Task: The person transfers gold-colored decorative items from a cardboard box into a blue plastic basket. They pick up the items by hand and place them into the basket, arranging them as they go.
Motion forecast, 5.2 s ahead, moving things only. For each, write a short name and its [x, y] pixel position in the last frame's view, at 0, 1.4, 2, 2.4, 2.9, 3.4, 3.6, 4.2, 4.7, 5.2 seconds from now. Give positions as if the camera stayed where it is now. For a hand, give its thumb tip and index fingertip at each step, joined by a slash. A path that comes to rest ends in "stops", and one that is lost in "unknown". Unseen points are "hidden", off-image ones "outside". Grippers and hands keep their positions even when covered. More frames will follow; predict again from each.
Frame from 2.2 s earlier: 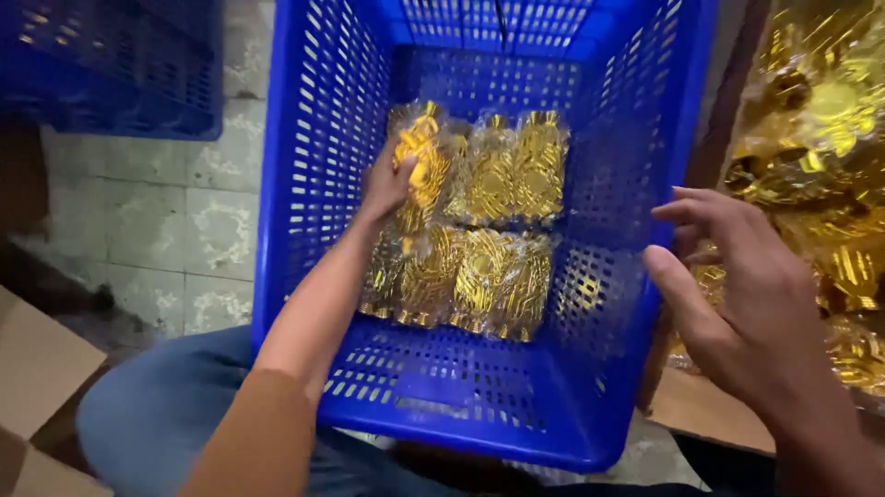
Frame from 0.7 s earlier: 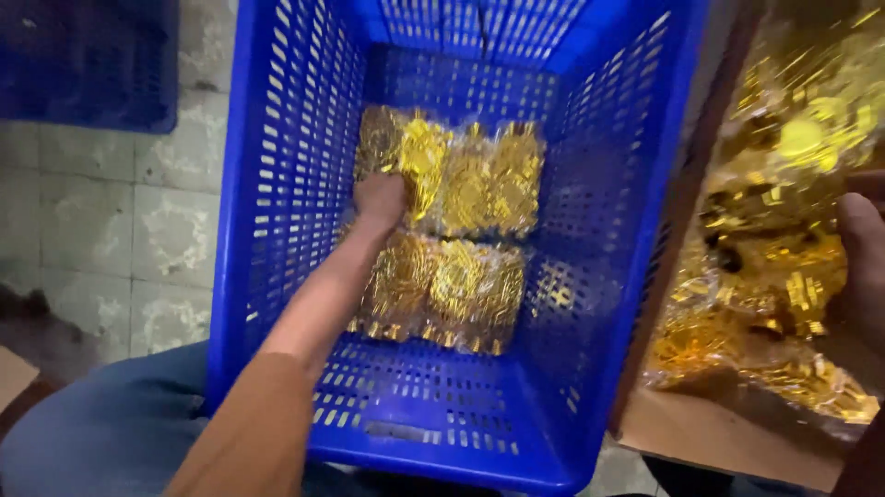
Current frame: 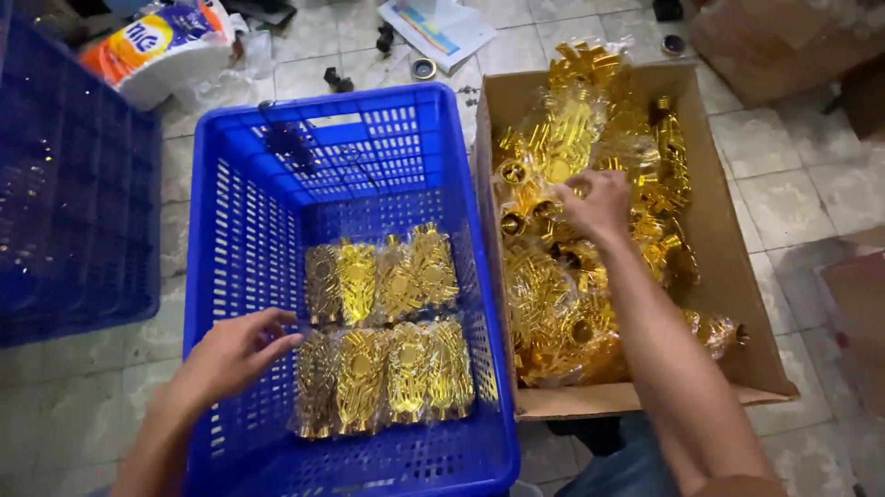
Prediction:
bunch of wrapped gold ornaments: [608, 173] [633, 117] [337, 318] [327, 309] [337, 297] [332, 302] [246, 225] [309, 277] [318, 276] [320, 277]
left hand: [294, 340]/[296, 320] [331, 329]/[330, 315] [324, 321]/[331, 359] [303, 312]/[320, 355] [286, 321]/[306, 309] [342, 333]/[341, 312] [261, 263]/[233, 238] [320, 278]/[284, 272] [321, 295]/[309, 295] [327, 293]/[315, 290]
right hand: [559, 188]/[571, 184] [636, 162]/[685, 131] [363, 342]/[385, 302] [372, 329]/[388, 296] [383, 326]/[406, 294] [362, 330]/[390, 310] [409, 282]/[406, 266] [428, 285]/[427, 261] [456, 285]/[450, 256] [576, 164]/[571, 160]

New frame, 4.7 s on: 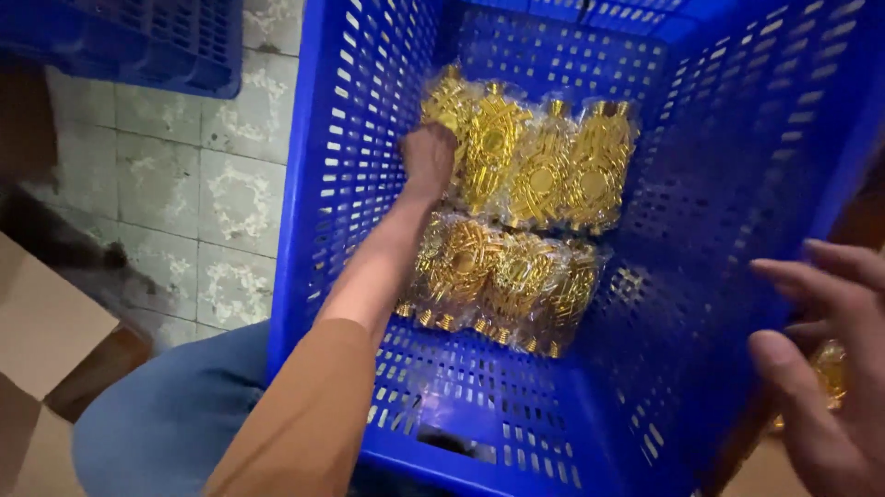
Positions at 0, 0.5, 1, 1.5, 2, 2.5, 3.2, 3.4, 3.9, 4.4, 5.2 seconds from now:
bunch of wrapped gold ornaments: hidden hidden outside outside outside [583, 301] [639, 358] [594, 408] [297, 137] [454, 190] [500, 144]
left hand: [441, 148]/[426, 143] [459, 161]/[443, 147] [500, 350]/[506, 286] [502, 306]/[504, 252] [546, 336]/[549, 291] [560, 334]/[575, 311] [542, 279]/[528, 244] [538, 283]/[543, 252] [301, 131]/[172, 24] [439, 185]/[418, 113] [491, 144]/[476, 96]
right hand: [765, 337]/[768, 268] outside outside outside outside [669, 482]/[753, 447] [803, 395]/[823, 399] [660, 453]/[619, 434] [809, 428]/[791, 420] [644, 391]/[660, 334] [597, 397]/[629, 323]

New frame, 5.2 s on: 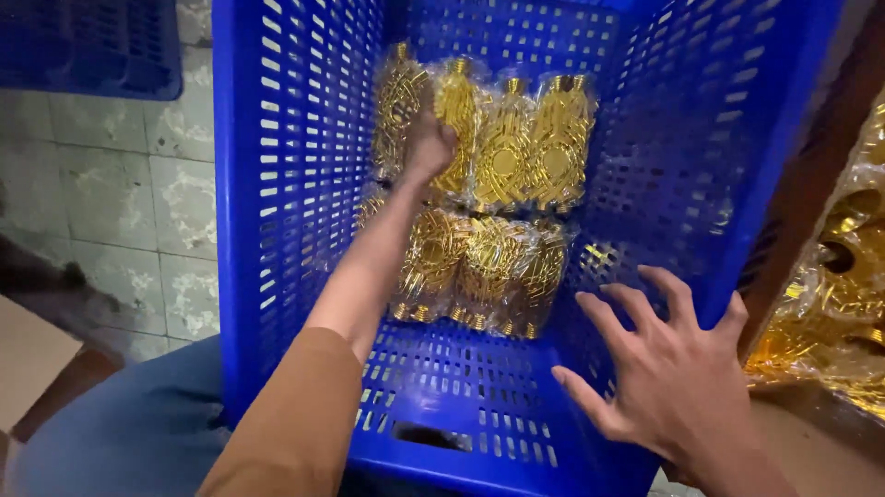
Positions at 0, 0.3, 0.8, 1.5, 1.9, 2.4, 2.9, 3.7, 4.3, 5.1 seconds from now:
wrapped pale gold ornament: outside outside outside outside outside outside [702, 240] [397, 118] [524, 132] [562, 149]
left hand: [445, 128]/[425, 80] [451, 165]/[433, 110] [471, 218]/[461, 210] [453, 297]/[461, 237] [470, 291]/[470, 233] [459, 288]/[453, 223] [550, 369]/[561, 277] [383, 159]/[350, 108] [517, 154]/[497, 113] [535, 204]/[528, 189]
right hand: [557, 373]/[584, 297] [561, 369]/[587, 295] [590, 368]/[595, 316] outside outside outside [766, 355]/[738, 347] [757, 378]/[726, 294] [666, 332]/[674, 272] outside

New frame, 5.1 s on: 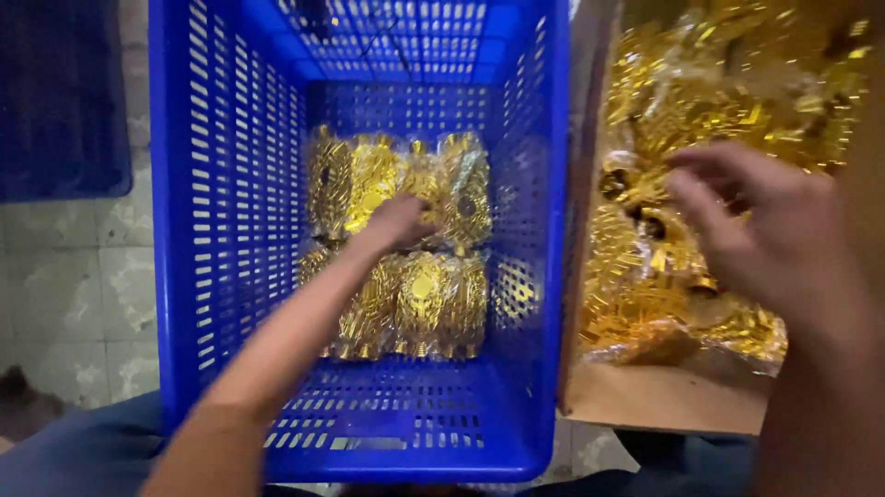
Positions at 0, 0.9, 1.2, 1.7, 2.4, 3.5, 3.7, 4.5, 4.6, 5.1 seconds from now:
bunch of wrapped gold ornaments: hidden [795, 44] [814, 5] outside [426, 302] [415, 199] stops
left hand: [434, 229]/[429, 220] [345, 267]/[347, 228] [346, 265]/[346, 233] [347, 260]/[348, 223] [405, 335]/[377, 269] [401, 210]/[384, 186] [402, 217]/[399, 207] [353, 333]/[358, 304] [360, 333]/[367, 301] [373, 324]/[377, 290]
right hand: [673, 190]/[667, 169] [778, 54]/[834, 15] [749, 27]/outside outside [443, 326]/[474, 345] [512, 380]/[514, 321] [506, 379]/[508, 323] [686, 240]/[685, 224] [633, 263]/[646, 247] [593, 278]/[637, 251]

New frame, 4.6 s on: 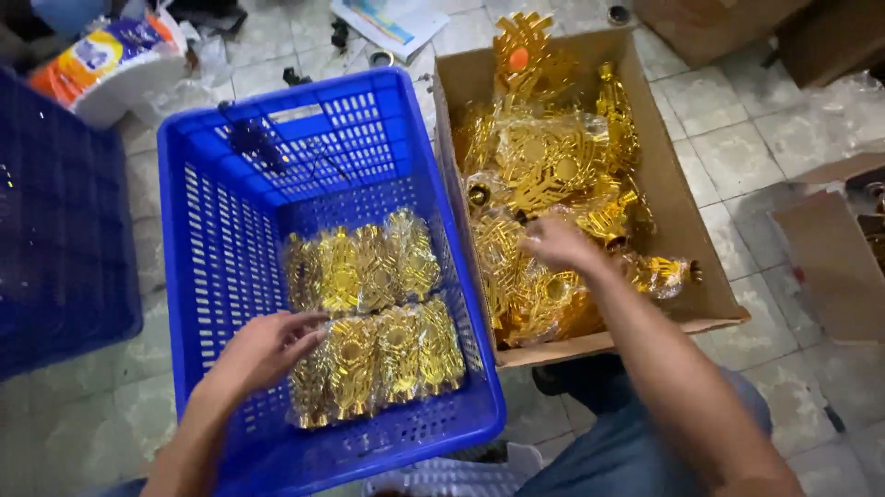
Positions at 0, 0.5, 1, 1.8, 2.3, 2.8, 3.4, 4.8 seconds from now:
wrapped gold ornament: [503, 260] [502, 248] [515, 197] [361, 319] [309, 261] [313, 272] [327, 274] [336, 270]
left hand: [324, 338]/[329, 321] [333, 331]/[336, 312] [332, 328]/[335, 310] [336, 295]/[333, 284] [311, 293]/[317, 299] [302, 300]/[294, 290] [312, 307]/[291, 297] [349, 312]/[356, 301]
right hand: [519, 245]/[531, 235] [495, 263]/[519, 236] [508, 221]/[504, 212] [372, 306]/[370, 285] [346, 342]/[352, 345] [386, 315]/[391, 291] [408, 309]/[404, 280] [535, 156]/[532, 134]

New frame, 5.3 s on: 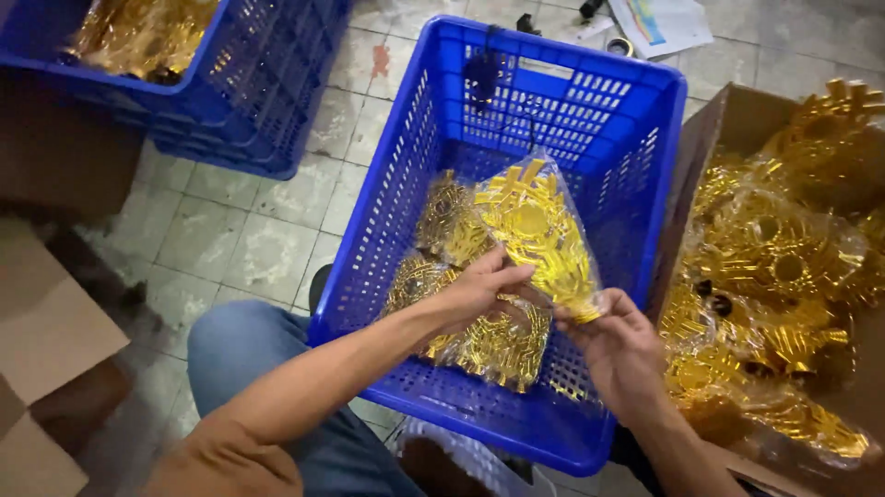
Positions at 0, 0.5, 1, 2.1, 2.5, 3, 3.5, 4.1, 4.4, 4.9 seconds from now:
wrapped gold ornament: [536, 235] [457, 223] [440, 214] stops
wrapped gold ornament: hidden hidden hidden [661, 340] [681, 350] [703, 265] [535, 271] [493, 325] [494, 322] [520, 304]
left hand: [534, 269]/[535, 265] [439, 254]/[435, 224] [433, 234]/[419, 204] [505, 304]/[508, 280] [514, 308]/[514, 282] [531, 286]/[531, 277] [522, 270]/[515, 232] [483, 322]/[487, 298] [492, 365]/[490, 331] [538, 355]/[538, 341]
right hand: [588, 319]/[595, 307] [506, 375]/[501, 353] [510, 379]/[508, 354] [637, 369]/[649, 377] [687, 341]/[684, 345] [740, 317]/[725, 314] [561, 325]/[549, 324] [663, 312]/[653, 299] [692, 322]/[685, 309] [701, 351]/[695, 347]

